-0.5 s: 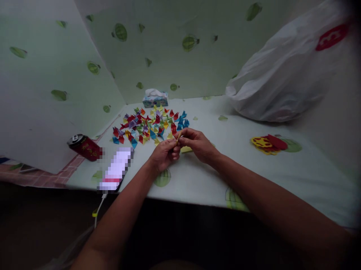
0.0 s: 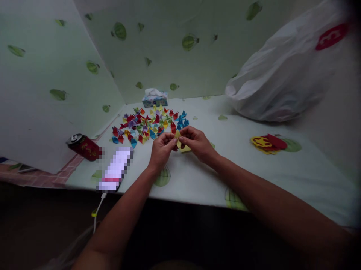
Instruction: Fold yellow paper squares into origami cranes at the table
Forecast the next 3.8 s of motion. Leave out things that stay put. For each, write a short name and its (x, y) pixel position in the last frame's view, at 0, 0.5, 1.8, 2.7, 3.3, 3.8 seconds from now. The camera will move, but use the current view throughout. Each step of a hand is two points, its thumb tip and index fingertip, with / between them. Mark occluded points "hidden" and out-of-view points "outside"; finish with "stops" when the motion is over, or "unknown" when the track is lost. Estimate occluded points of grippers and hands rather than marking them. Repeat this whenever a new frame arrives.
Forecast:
partly folded yellow origami paper: (178, 139) (176, 142) (180, 142) (179, 141) (181, 143) (182, 145)

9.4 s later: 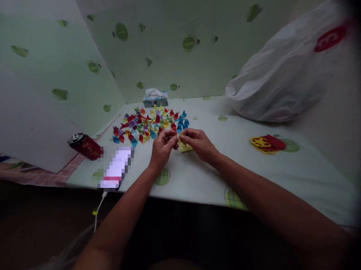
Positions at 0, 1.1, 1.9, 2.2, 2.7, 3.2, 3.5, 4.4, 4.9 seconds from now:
left hand: (179, 137)/(176, 135) (178, 138)/(178, 137) (179, 139)/(176, 140) (178, 140)/(177, 143) (180, 140)/(182, 139) (179, 139)/(181, 138) (178, 139)/(178, 140) stops

